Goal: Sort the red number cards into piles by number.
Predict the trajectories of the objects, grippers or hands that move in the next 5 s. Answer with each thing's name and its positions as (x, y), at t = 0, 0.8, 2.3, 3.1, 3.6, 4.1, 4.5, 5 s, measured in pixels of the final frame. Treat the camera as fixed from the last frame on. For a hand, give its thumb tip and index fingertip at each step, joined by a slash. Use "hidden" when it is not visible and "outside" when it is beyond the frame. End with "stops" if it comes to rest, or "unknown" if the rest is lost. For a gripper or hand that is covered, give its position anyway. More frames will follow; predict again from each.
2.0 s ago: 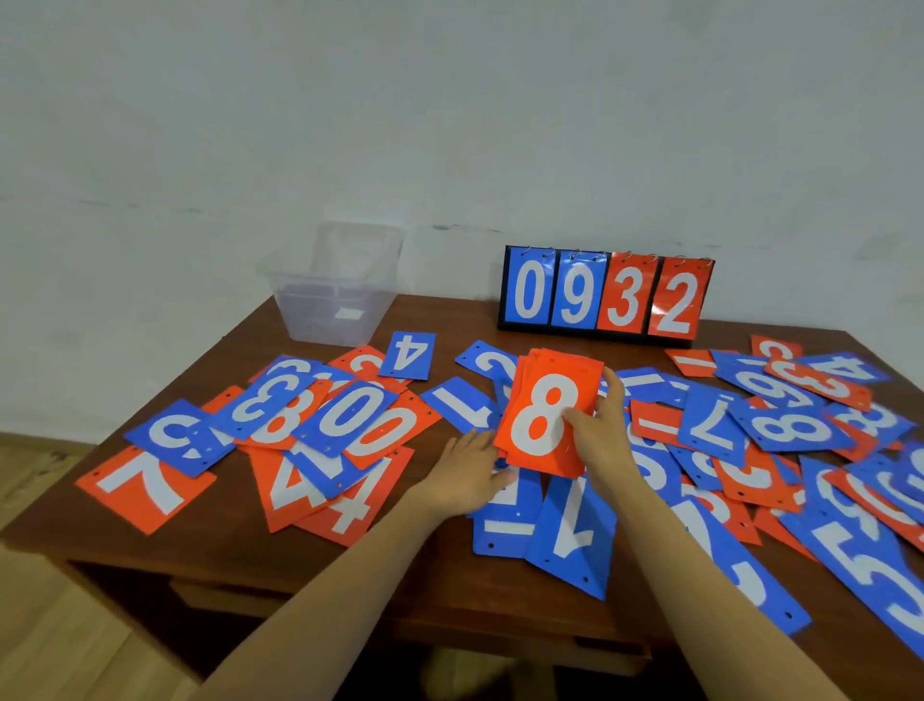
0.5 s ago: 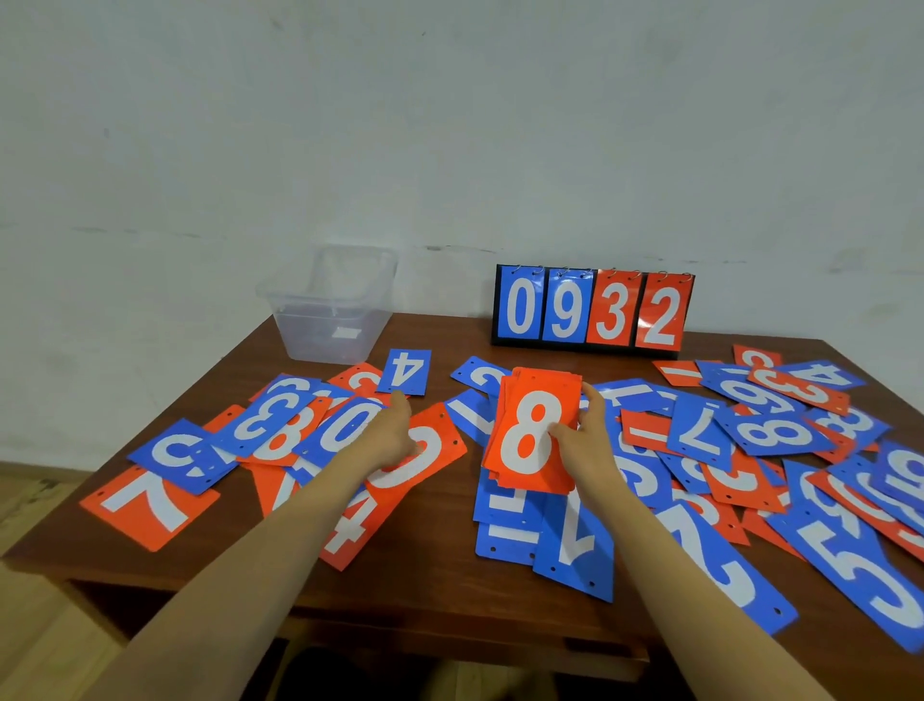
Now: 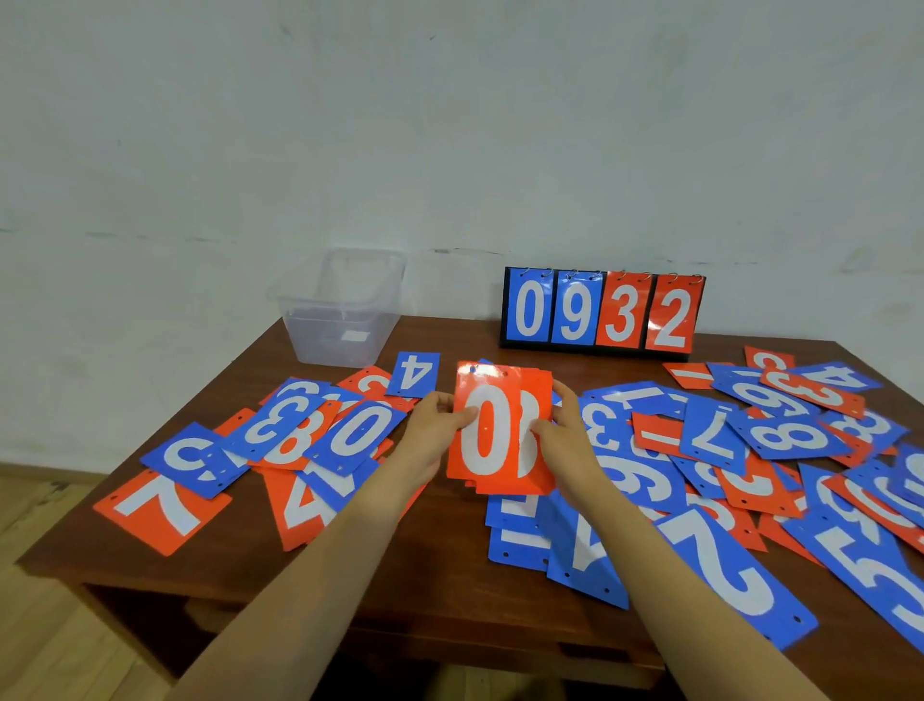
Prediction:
stack of red number cards: (523, 431) (491, 386) (506, 394) (508, 429) (512, 429) (521, 433) (514, 441) (522, 443)
red 0 card: (485, 426) (491, 386) (506, 395) hidden hidden hidden hidden hidden
red 2 card: (371, 384) (371, 384) (437, 337) (503, 445) (507, 436) (520, 439) (514, 448) (523, 452)
red 8 card: hidden hidden (410, 402) (393, 417) (384, 425) (385, 426) (382, 434) (402, 396)
blue 4 card: (414, 374) (447, 375) stops
blue 0 card: (357, 434) (357, 434) (357, 434) (357, 434) (443, 441) (452, 452) stops
left hand: (476, 406)/(462, 401) (439, 402)/(446, 392) (428, 319)/(440, 311) (473, 392)/(460, 372) (439, 449)/(447, 439) (399, 437)/(369, 403) (399, 440)/(353, 408) (388, 379)/(385, 378)
right hand: (535, 417)/(551, 380) (506, 378)/(522, 347) (522, 382)/(540, 350) (517, 420)/(540, 375) (528, 422)/(549, 385) (538, 424)/(558, 389) (531, 431)/(547, 396) (544, 434)/(557, 397)

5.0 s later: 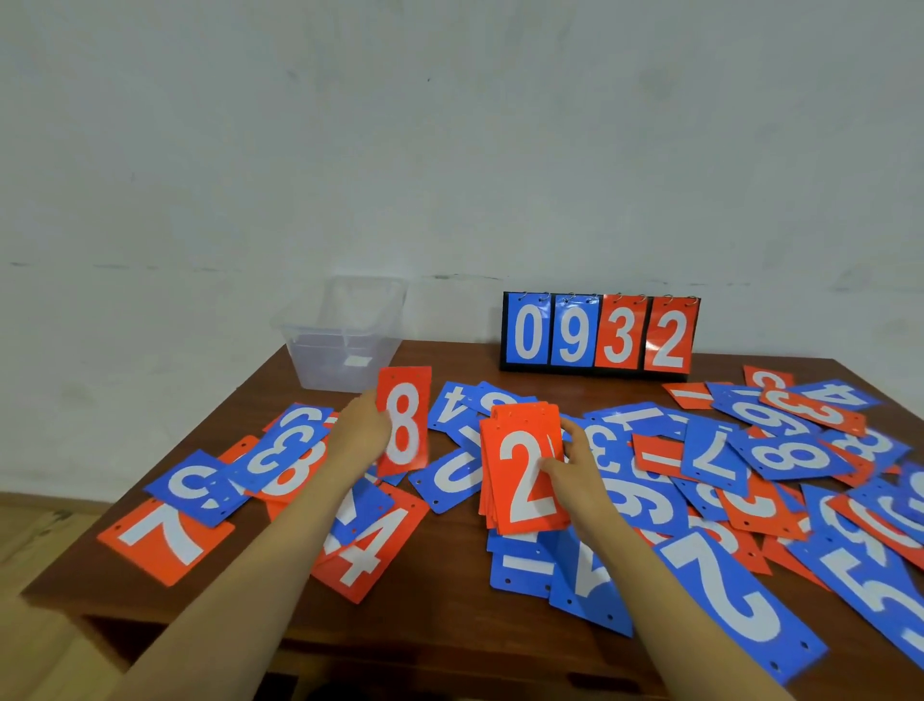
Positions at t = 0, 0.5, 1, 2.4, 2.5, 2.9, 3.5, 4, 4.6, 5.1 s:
stack of red number cards: (523, 467) (511, 459) (497, 478) (527, 466) (530, 466) (476, 467) (468, 458) (481, 461) (467, 462) (476, 467)
red 8 card: (403, 421) (508, 471) (497, 486) (527, 475) (531, 475) hidden hidden hidden hidden hidden
red 4 card: (370, 545) (370, 545) (391, 517) (403, 517) (407, 499) (468, 484) (461, 465) (476, 466) (461, 468) (469, 474)
blue 9 card: (367, 451) (367, 451) (367, 451) (367, 451) (367, 451) (367, 451) (381, 444) (413, 444) stops
blue 4 card: (358, 507) (358, 507) (358, 507) (358, 507) (358, 507) (358, 507) (338, 482) (389, 490) (433, 535) (433, 535)
left hand: (390, 404)/(387, 403) (490, 451)/(474, 448) (403, 524)/(402, 495) (410, 477)/(406, 459) (411, 463)/(406, 448) (468, 450)/(443, 438) (392, 481)/(385, 456) (368, 454)/(369, 438) (344, 462)/(335, 436) (387, 484)/(355, 459)
right hand: (543, 457)/(556, 419) (540, 436)/(547, 410) (514, 469)/(531, 431) (545, 458)/(566, 425) (548, 458)/(569, 424) (503, 443)/(502, 421) (488, 444)/(500, 415) (501, 449)/(510, 423) (486, 448)/(495, 423) (495, 454)/(501, 429)

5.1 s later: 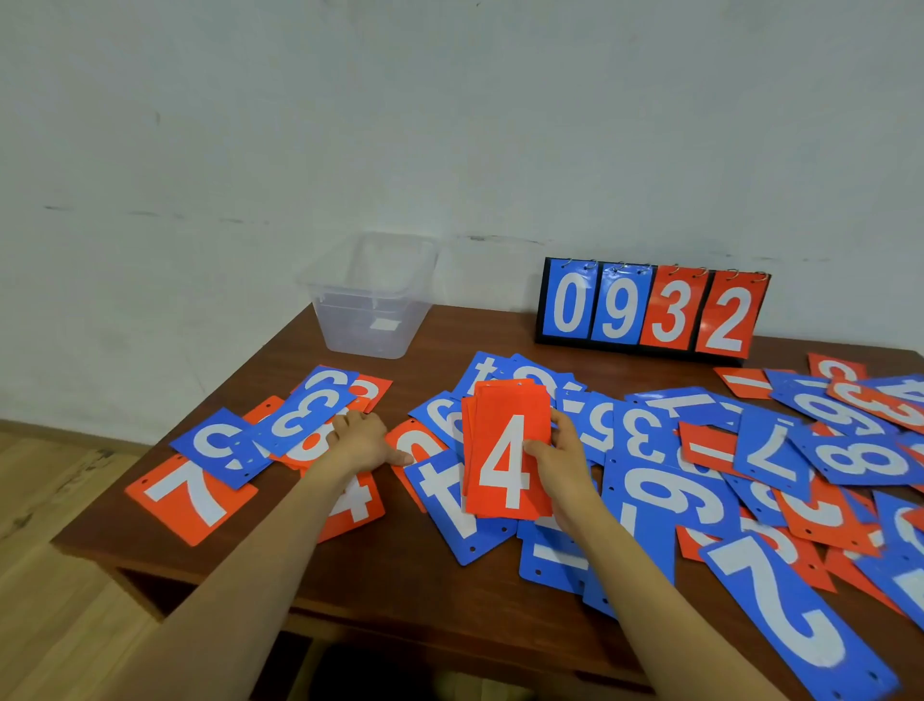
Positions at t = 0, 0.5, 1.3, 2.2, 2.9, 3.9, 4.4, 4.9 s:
stack of red number cards: (508, 448) (513, 448) (496, 445) (484, 446) (494, 460) (453, 421) (471, 421) (476, 426)
red 0 card: (414, 454) (387, 426) (478, 471) (479, 459) (490, 473) hidden hidden hidden
red 4 card: (351, 502) (351, 502) (351, 502) (364, 518) (411, 465) (430, 415) (448, 412) (455, 428)
red 8 card: (309, 445) (309, 445) (309, 445) (309, 445) (309, 445) (380, 433) (398, 450) (386, 474)
blue 3 card: (302, 415) (302, 415) (302, 415) (302, 415) (302, 415) (358, 407) (398, 406) (403, 414)
left hand: (413, 457)/(380, 428) (369, 384)/(363, 359) (455, 401)/(440, 398) (386, 513)/(341, 457) (397, 415)/(388, 407) (366, 422)/(372, 414) (393, 435)/(375, 395) (376, 488)/(387, 454)
right hand: (530, 436)/(538, 409) (538, 434)/(544, 406) (498, 429)/(521, 396) (505, 436)/(532, 399) (516, 444)/(537, 405) (469, 408)/(494, 380) (487, 407)/(511, 382) (494, 414)/(514, 385)

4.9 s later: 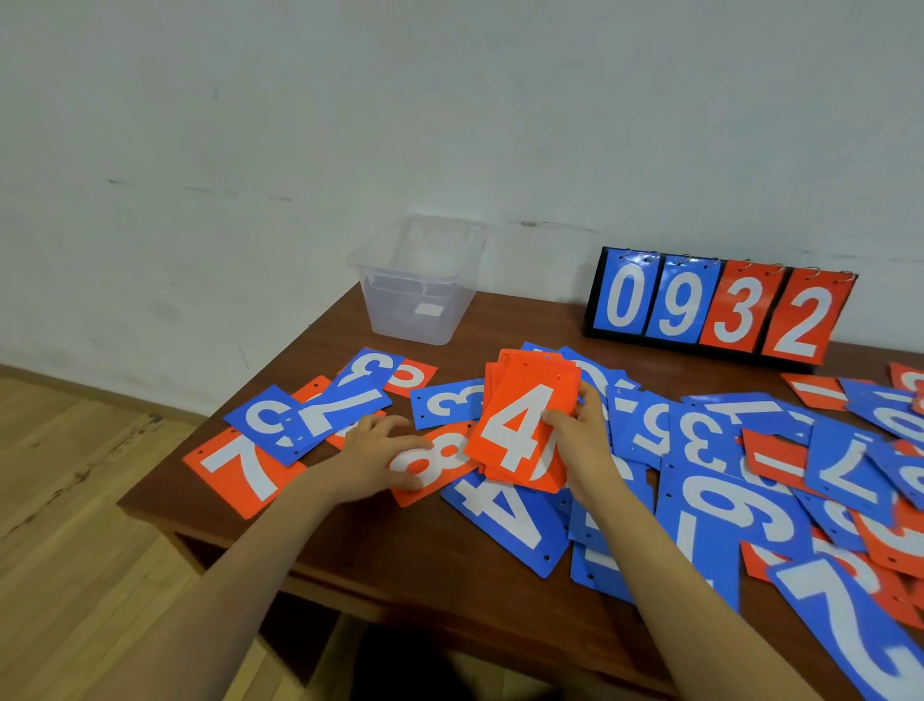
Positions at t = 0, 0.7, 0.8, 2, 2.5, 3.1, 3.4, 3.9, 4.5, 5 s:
stack of red number cards: (527, 419) (543, 450) (544, 452) (489, 405) (499, 407) (498, 413) (495, 413) (501, 415) (501, 415) (518, 407)
red 4 card: (520, 423) (539, 463) (541, 467) hidden hidden hidden hidden hidden hidden hidden
red 8 card: (432, 461) (421, 454) (428, 431) (486, 402) (497, 404) (496, 410) (492, 412) (497, 413) (499, 413) (514, 405)
red 8 card: (407, 376) (407, 376) (407, 376) (407, 376) (407, 376) (399, 380) (400, 386) (398, 390) (392, 385) (413, 322)
blue 7 card: (338, 412) (338, 412) (338, 412) (352, 423) (440, 457) stops
blue 3 card: (370, 367) (370, 367) (370, 367) (370, 367) (370, 371) (424, 396) stops
left hand: (423, 475)/(434, 441) (408, 452)/(394, 437) (414, 434)/(397, 425) (430, 398)/(413, 372) (387, 395)/(373, 364) (406, 388)/(395, 359) (416, 403)/(411, 355) (415, 405)/(398, 365) (411, 399)/(388, 372) (388, 321)/(397, 304)
right hand: (548, 408)/(569, 379) (567, 436)/(589, 403) (571, 438)/(590, 405) (504, 392)/(528, 368) (517, 392)/(541, 370) (515, 397)/(536, 375) (512, 396)/(533, 375) (518, 397)/(538, 375) (520, 398)/(539, 376) (540, 394)/(556, 367)

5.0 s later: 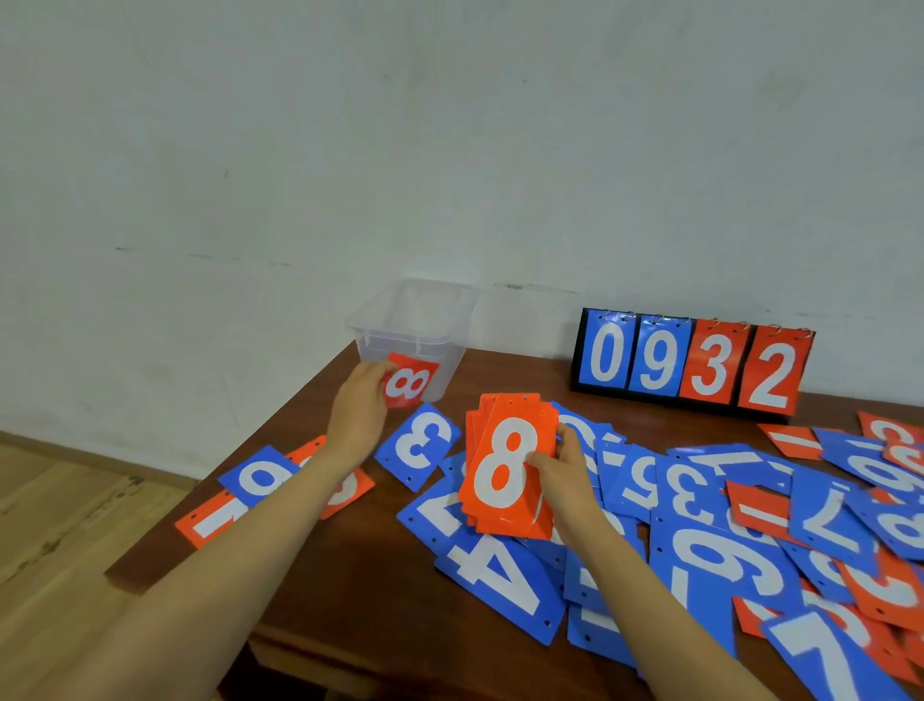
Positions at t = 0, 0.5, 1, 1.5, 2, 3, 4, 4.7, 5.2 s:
stack of red number cards: (510, 464) (574, 463) (539, 476) (486, 481) (491, 481) (554, 497) (427, 502) (400, 532) (441, 547)
red 8 card: (505, 461) (573, 460) hidden hidden hidden hidden hidden hidden hidden
red 8 card: (407, 382) (511, 462) (527, 490) (482, 492) (487, 492) hidden hidden hidden hidden
red 9 card: (332, 477) (332, 477) (332, 477) (348, 464) (371, 474) (535, 516) (404, 516) (375, 558) (425, 585)
red 7 card: (217, 520) (217, 520) (217, 520) (217, 520) (217, 520) (217, 520) (240, 528) (258, 594) (333, 558)
left hand: (384, 382)/(393, 365) (494, 394)/(520, 395) (531, 432)/(531, 387) (370, 478)/(360, 463) (381, 480)/(335, 421) (512, 483)/(495, 453) (272, 531)/(176, 509) (295, 598)/(214, 579) (361, 565)/(324, 510)
right hand: (530, 450)/(544, 423) (595, 457)/(609, 420) (553, 464)/(572, 426) (501, 465)/(516, 434) (505, 464)/(518, 435) (583, 480)/(617, 434) (440, 489)/(474, 441) (415, 516)/(450, 464) (464, 533)/(493, 475)

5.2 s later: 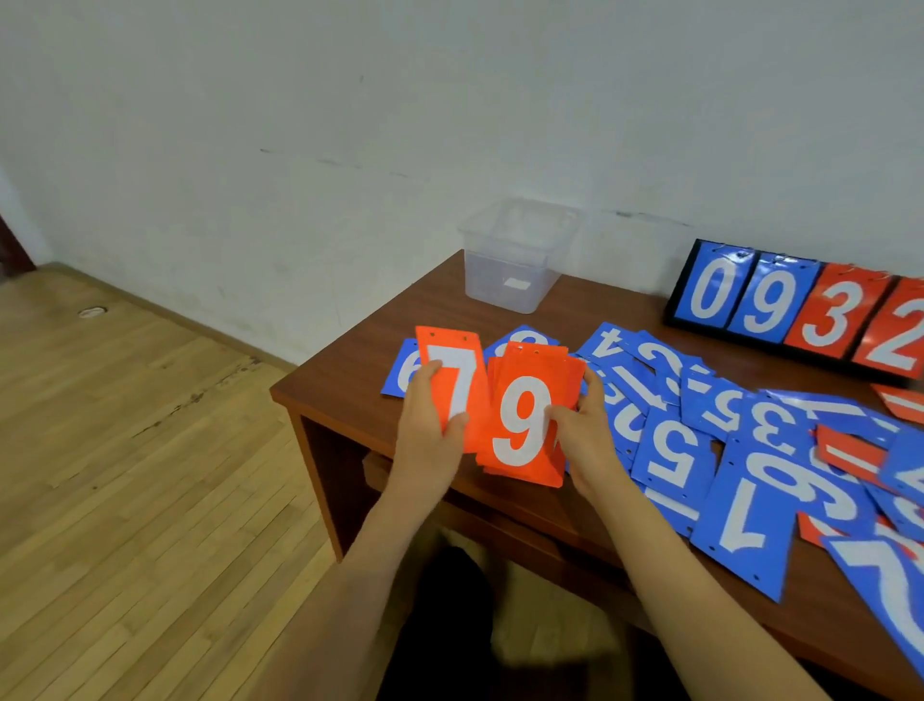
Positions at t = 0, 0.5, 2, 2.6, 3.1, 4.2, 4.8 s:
stack of red number cards: (528, 415) (683, 431) (759, 452) (793, 414) (764, 424) (835, 445) (832, 456)
red 7 card: (453, 386) (661, 436) (756, 461) (792, 417) (763, 426) hidden hidden
red 1 card: (850, 455) (850, 455) (850, 455) (850, 454) (826, 430) (821, 447) (816, 458)
left hand: (470, 402)/(444, 357) (684, 481)/(634, 382) (729, 446)/(722, 378) (777, 414)/(763, 393) (751, 427)/(723, 387) (804, 439)/(807, 413) (806, 447)/(812, 426)
right hand: (551, 405)/(583, 366) (729, 417)/(752, 392) (791, 451)/(828, 401) (880, 444)/(889, 433) (845, 442)/(841, 438) outside (915, 533)/outside

